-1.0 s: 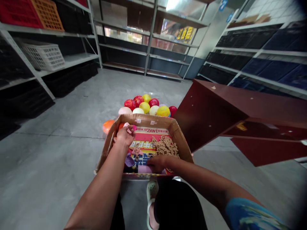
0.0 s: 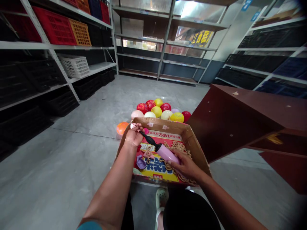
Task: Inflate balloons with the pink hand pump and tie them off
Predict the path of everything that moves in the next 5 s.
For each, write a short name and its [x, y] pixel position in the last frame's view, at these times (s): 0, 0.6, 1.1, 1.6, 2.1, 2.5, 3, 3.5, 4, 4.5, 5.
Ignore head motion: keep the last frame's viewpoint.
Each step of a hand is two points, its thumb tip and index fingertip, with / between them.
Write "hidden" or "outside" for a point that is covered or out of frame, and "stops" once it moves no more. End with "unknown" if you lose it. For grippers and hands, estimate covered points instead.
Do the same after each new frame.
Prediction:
light pink balloon: [133, 126] [139, 128] [136, 134] [135, 127] [135, 121] [123, 118] [125, 115] [120, 116] [124, 118] [121, 117] [115, 118]
pink and black hand pump: [162, 151] [160, 149] [163, 149] [170, 150] [163, 149] [167, 152] [152, 145] [162, 151] [155, 146] [157, 148] [160, 151]
left hand: [140, 127]/[137, 125] [145, 129]/[142, 127] [143, 123]/[143, 131] unknown
right hand: [169, 161]/[167, 149] [165, 160]/[164, 147] [167, 165]/[169, 150] [177, 166]/[177, 153] [167, 164]/[166, 152] [173, 168]/[169, 155] [153, 161]/[155, 150] [166, 166]/[164, 157] [160, 161]/[158, 152] [163, 162]/[160, 153] [168, 165]/[164, 157]

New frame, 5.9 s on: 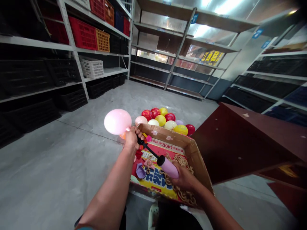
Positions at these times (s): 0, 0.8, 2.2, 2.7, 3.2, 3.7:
light pink balloon: [118, 121] [117, 121] [127, 122] [119, 121] [123, 120] [126, 119]
pink and black hand pump: [165, 164] [164, 164] [155, 155] [164, 164] [157, 157] [160, 160]
left hand: [139, 128]/[135, 132] [139, 129]/[137, 132] [146, 131]/[142, 134] [140, 128]/[137, 132] [143, 130]/[140, 133] [147, 131]/[144, 134]
right hand: [171, 180]/[168, 170] [170, 179]/[168, 170] [159, 170]/[159, 161] [170, 179]/[167, 169] [162, 172]/[161, 162] [165, 175]/[163, 164]

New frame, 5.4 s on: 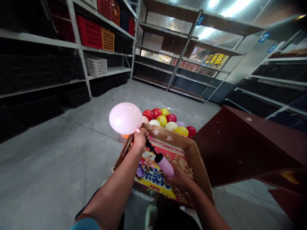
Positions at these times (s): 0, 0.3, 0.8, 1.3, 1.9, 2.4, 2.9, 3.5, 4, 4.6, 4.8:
light pink balloon: [126, 118] [126, 119] [124, 120] [126, 119] [128, 118] [122, 119] [120, 116] [131, 118] [115, 121] [118, 117] [114, 120]
pink and black hand pump: [162, 162] [158, 157] [161, 161] [164, 164] [158, 157] [164, 164] [164, 163] [160, 157] [166, 164] [162, 162] [166, 165]
right hand: [167, 179]/[164, 168] [163, 173]/[161, 163] [166, 176]/[163, 165] [169, 179]/[166, 168] [162, 172]/[161, 163] [168, 178]/[165, 167] [169, 178]/[167, 167] [162, 172]/[161, 162] [171, 180]/[168, 169] [168, 176]/[165, 166] [172, 179]/[169, 169]

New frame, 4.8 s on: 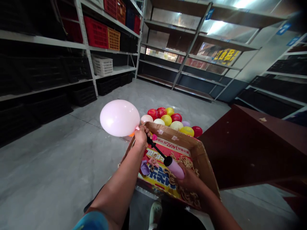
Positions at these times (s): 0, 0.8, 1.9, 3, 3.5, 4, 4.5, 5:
light pink balloon: [120, 118] [116, 119] [124, 121] [162, 116] [178, 131] [195, 144] [196, 128] [187, 129]
pink and black hand pump: [172, 165] [172, 165] [168, 161] [155, 170] [168, 187] stops
left hand: [146, 125]/[144, 129] [145, 126]/[144, 130] [150, 129]/[148, 132] [160, 141]/[159, 143] unknown
right hand: [177, 179]/[174, 168] [179, 178]/[176, 170] [173, 174]/[169, 165] [156, 174]/[154, 166] [167, 153]/[161, 147] [169, 152]/[166, 150] [173, 150]/[170, 150] [173, 159]/[171, 154]

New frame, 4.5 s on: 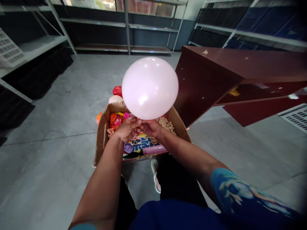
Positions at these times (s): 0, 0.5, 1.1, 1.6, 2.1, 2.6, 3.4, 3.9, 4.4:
light pink balloon: [150, 88] [144, 94] [133, 108] [132, 104] [131, 104] [138, 102] [130, 101] [140, 110] [144, 118]
left hand: [143, 122]/[141, 124] [136, 114]/[134, 119] [131, 114]/[131, 117] [136, 116]/[139, 118] [133, 113]/[132, 118] [132, 114]/[132, 118] [136, 118]/[141, 121] [136, 118]/[137, 121] unknown
right hand: [139, 121]/[137, 123] [145, 128]/[143, 124] [147, 129]/[149, 127] [143, 121]/[146, 120] [140, 120]/[140, 121] [142, 123]/[144, 124] [142, 120]/[143, 122] [143, 118]/[144, 120] [120, 110]/[120, 108]

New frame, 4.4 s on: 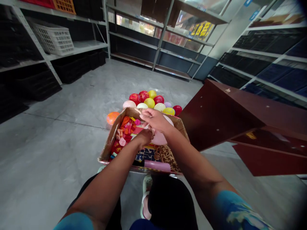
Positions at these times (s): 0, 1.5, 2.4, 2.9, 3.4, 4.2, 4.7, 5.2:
light pink balloon: [160, 130] [158, 104] [151, 114] [149, 111] [150, 111] [147, 114] [149, 113] [151, 113]
right hand: [142, 116]/[142, 114] [149, 125]/[149, 128] [149, 129]/[150, 130] [148, 128]/[151, 128] [150, 128]/[154, 130] [148, 130]/[150, 130] [149, 130]/[151, 131] [151, 129]/[151, 129]

